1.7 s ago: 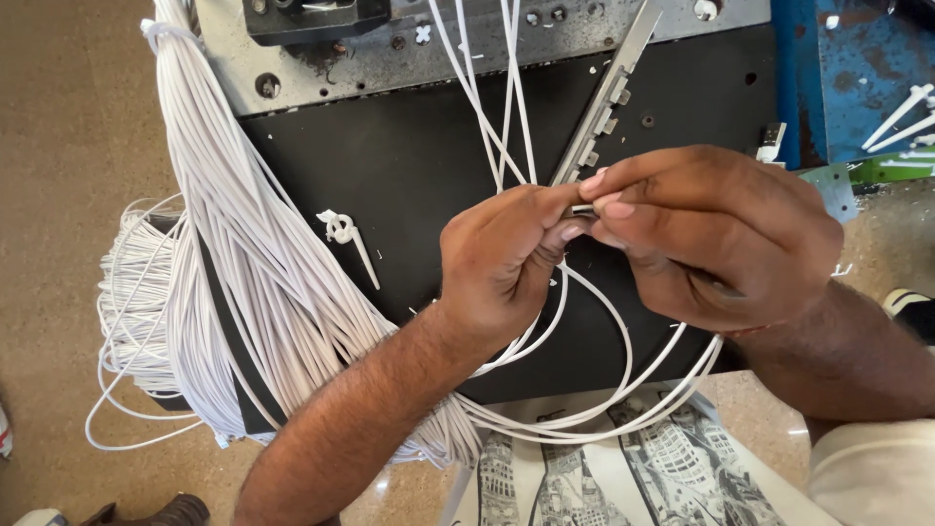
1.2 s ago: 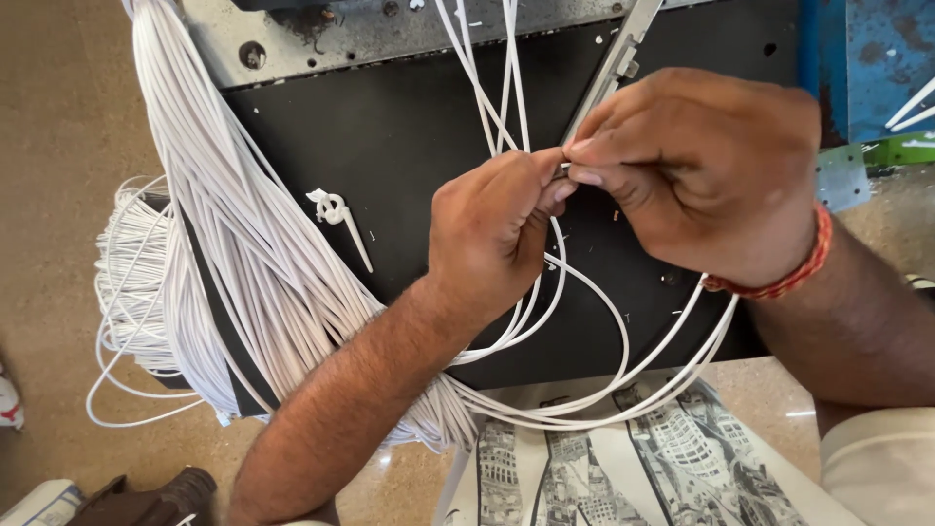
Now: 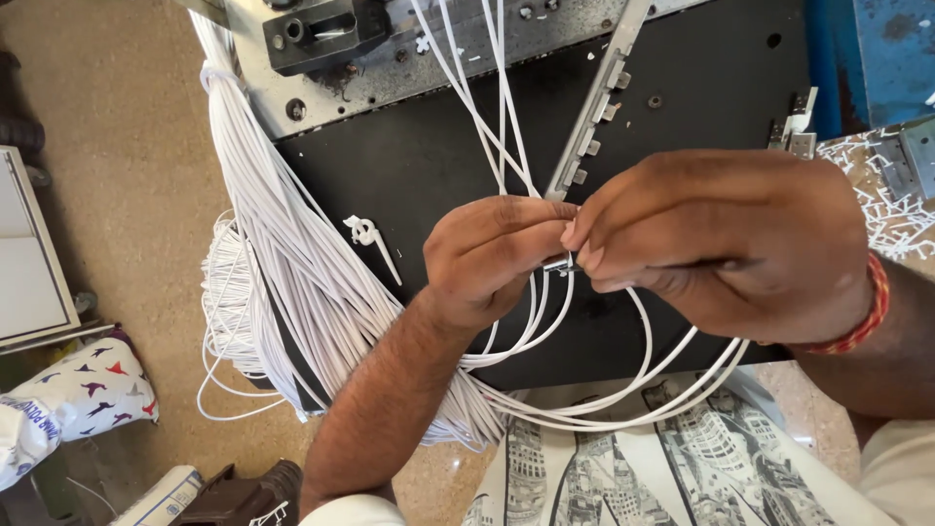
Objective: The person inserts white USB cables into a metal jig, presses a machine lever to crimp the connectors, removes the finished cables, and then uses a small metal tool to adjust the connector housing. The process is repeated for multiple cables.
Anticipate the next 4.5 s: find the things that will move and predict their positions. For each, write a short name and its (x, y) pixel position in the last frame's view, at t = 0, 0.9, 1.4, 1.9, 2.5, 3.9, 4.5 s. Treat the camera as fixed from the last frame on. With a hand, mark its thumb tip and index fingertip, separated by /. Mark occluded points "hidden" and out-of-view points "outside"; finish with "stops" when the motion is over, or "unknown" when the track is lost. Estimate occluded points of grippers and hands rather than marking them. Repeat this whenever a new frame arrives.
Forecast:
white USB cable with metal connector: (557, 263) (534, 215) (546, 245) (548, 244) (533, 223) (543, 241) (541, 235)
small flat metal blade tool: hidden (607, 254) (631, 264) (658, 274) (594, 263) (635, 313) hidden
left hand: (576, 243)/(574, 227) (530, 202)/(540, 180) (556, 221)/(558, 212) (550, 221)/(552, 212) (530, 201)/(535, 184) (558, 229)/(548, 209) (545, 223)/(542, 208)
right hand: (603, 269)/(604, 262) (544, 213)/(543, 207) (605, 234)/(597, 226) (574, 259)/(583, 251) (548, 217)/(548, 215) (560, 262)/(567, 249) (561, 228)/(562, 211)

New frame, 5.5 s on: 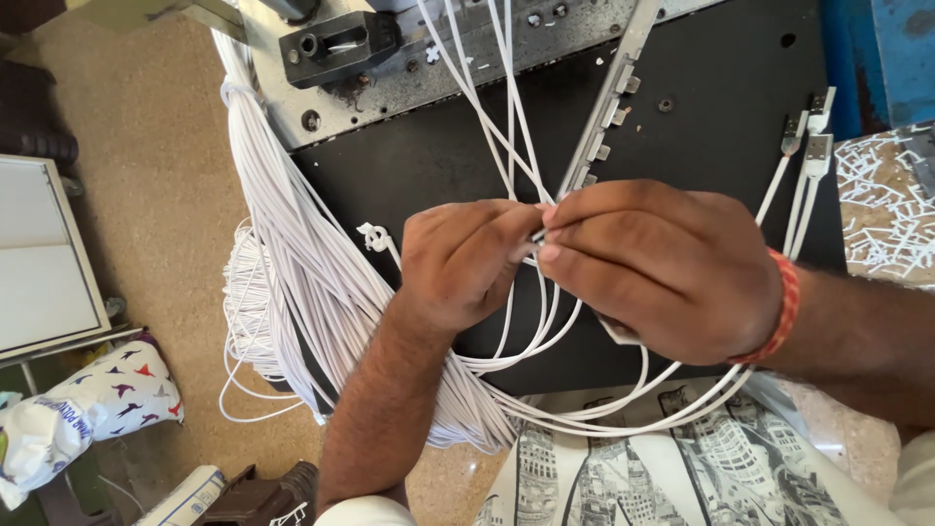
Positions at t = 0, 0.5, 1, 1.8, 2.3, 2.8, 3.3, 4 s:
white USB cable with metal connector: (535, 240) (526, 202) (534, 197) (532, 199) (512, 170) (508, 171) (507, 167) (513, 162)
small flat metal blade tool: (606, 321) (590, 215) (576, 127) (593, 128) (594, 170) (583, 159) (561, 188) (514, 186)
left hand: (548, 229)/(541, 211) (531, 209)/(524, 199) (549, 215)/(537, 199) (547, 211)/(546, 202) (528, 182)/(534, 155) (530, 184)/(534, 164) (529, 184)/(527, 158) (527, 185)/(534, 181)
right hand: (549, 263)/(550, 247) (527, 200)/(545, 190) (551, 171)/(548, 164) (563, 166)/(557, 167) (535, 177)/(540, 160) (530, 172)/(536, 160) (508, 176)/(514, 169) (508, 178)/(534, 195)

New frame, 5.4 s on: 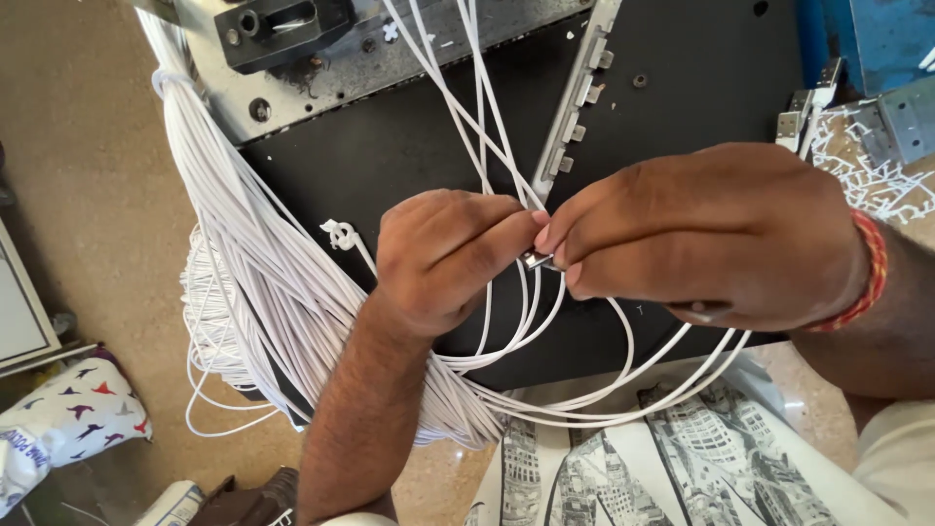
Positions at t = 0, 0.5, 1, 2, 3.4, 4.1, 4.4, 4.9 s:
white USB cable with metal connector: (536, 260) (536, 247) (523, 211) (465, 152) (489, 162) (499, 156) (498, 158) (482, 129)
small flat metal blade tool: (679, 305) (605, 253) (543, 209) hidden (565, 184) (560, 183) (563, 168) (569, 143)
left hand: (537, 233)/(537, 217) (532, 225)/(533, 210) (507, 214)/(513, 191) (455, 181)/(475, 152) (498, 183)/(498, 154) (506, 189)/(497, 145) (512, 191)/(487, 149) (484, 164)/(482, 145)
right hand: (577, 283)/(577, 270) (575, 271)/(567, 263) (560, 202)/(558, 194) (594, 179)/(593, 151) (513, 172)/(513, 152) (509, 172)/(517, 154) (504, 150)/(514, 158) (516, 132)/(524, 118)

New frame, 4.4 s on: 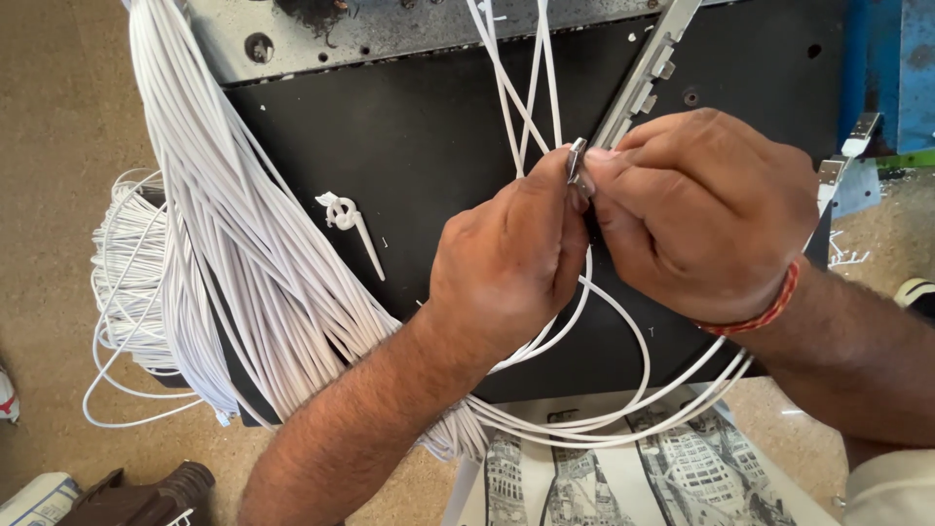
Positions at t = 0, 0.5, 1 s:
white USB cable with metal connector: (576, 161) (565, 126) (559, 191)
small flat metal blade tool: (656, 186) (665, 161) hidden
left hand: (577, 199)/(571, 149) (558, 164)/(561, 144) (561, 205)/(550, 223)
right hand: (589, 154)/(609, 166) (605, 138)/(626, 125) (646, 195)/(646, 179)

